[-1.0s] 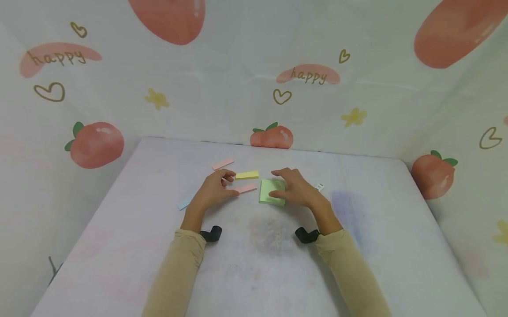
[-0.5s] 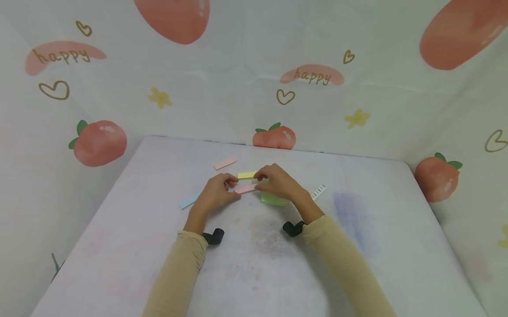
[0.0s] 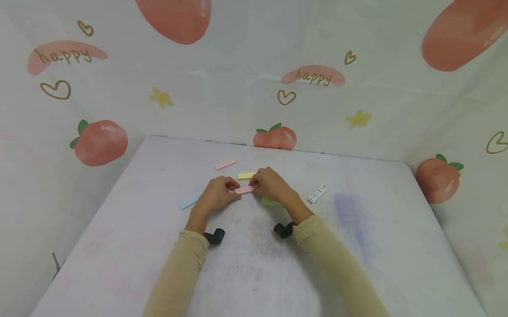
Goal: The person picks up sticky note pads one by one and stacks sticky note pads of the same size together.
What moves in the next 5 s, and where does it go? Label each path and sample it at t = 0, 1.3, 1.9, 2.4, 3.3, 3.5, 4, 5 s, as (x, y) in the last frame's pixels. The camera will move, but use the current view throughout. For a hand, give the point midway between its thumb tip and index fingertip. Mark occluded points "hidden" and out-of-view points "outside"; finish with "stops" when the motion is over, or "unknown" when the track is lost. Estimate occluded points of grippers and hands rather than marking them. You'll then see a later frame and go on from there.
narrow pink sticky note pad: (245, 189) (256, 173) (260, 171) (271, 164) (280, 171) stops
left hand: (237, 193) (245, 176) (250, 172) (260, 164) (268, 171) (268, 173) (267, 174) (248, 171)
right hand: (249, 189) (260, 173) (265, 172) (273, 166) (287, 172) (287, 175) stops

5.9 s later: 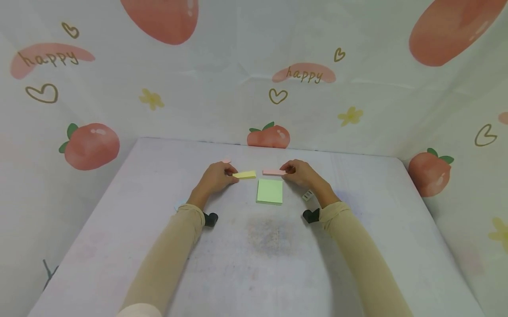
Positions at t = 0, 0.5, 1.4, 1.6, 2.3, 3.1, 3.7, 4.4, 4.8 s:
narrow yellow sticky note pad: (245, 174) (250, 171) (259, 166) (262, 166) (268, 163) (270, 163) (272, 163) (274, 169) (274, 169)
right hand: (281, 174) (281, 174) (279, 170) (275, 167) (273, 168) (273, 163) (277, 164) (280, 171) (280, 172)

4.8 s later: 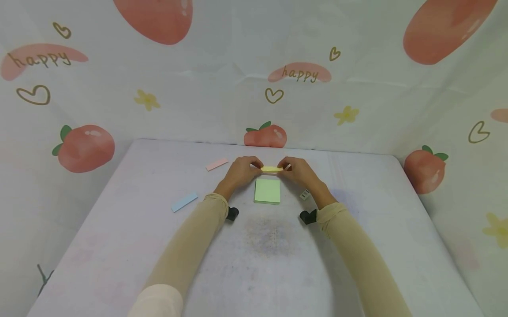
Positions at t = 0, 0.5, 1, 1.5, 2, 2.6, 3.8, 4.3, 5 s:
narrow green sticky note pad with printed back: (305, 195) (305, 195) (305, 195) (305, 195) (305, 195) (305, 195) (309, 190) (307, 192) (301, 181)
right hand: (277, 172) (277, 172) (276, 173) (277, 173) (278, 172) (284, 168) (306, 188) (308, 193) (303, 186)

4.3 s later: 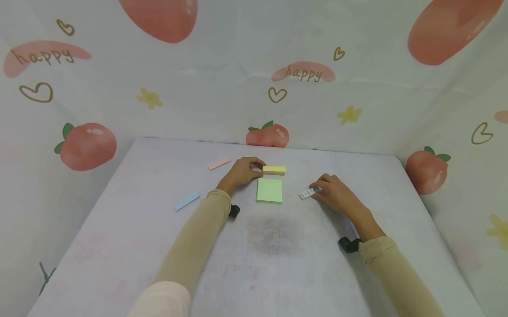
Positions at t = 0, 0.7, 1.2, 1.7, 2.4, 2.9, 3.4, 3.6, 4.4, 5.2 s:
narrow green sticky note pad with printed back: (310, 192) (304, 181) (294, 172) (287, 169) (279, 167) (277, 167) stops
left hand: (262, 171) (262, 171) (262, 170) (261, 169) (270, 163) stops
right hand: (311, 193) (305, 186) (296, 177) (289, 174) (282, 171) (280, 170) stops

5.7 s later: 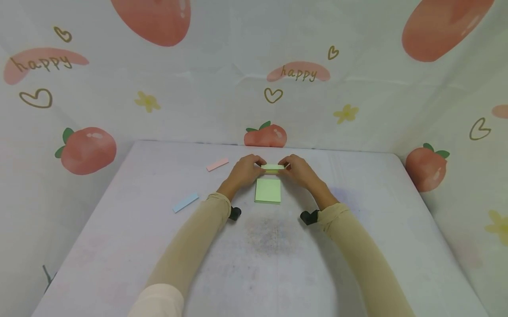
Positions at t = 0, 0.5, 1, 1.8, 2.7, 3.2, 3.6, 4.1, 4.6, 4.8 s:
narrow light pink sticky note pad: (217, 164) (217, 164) (217, 164) (217, 164) (217, 164) (221, 163) (221, 163) (225, 155) (239, 156) (244, 157)
left hand: (263, 168) (262, 169) (262, 168) (255, 160) (224, 157) (217, 162) (216, 164) (221, 157) (237, 155) (241, 157)

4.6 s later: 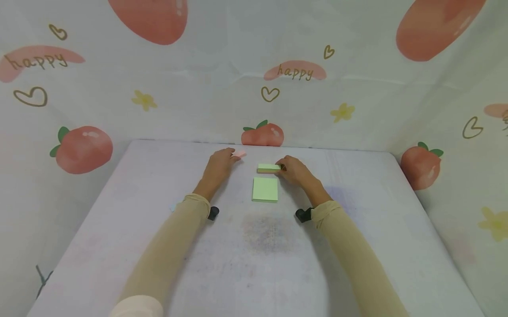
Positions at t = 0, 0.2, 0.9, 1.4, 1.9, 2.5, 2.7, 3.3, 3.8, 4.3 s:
narrow light pink sticky note pad: (237, 155) (241, 156) (249, 156) (256, 158) (261, 157) (267, 158) (267, 159) (267, 159) (267, 162) (268, 164)
left hand: (234, 154) (238, 156) (246, 157) (253, 157) (258, 158) (263, 158) (263, 157) (261, 160) stops
right hand: (274, 170) (274, 170) (274, 170) (274, 171) (275, 167) (271, 162) (272, 161) (272, 160) (274, 165) (275, 167)

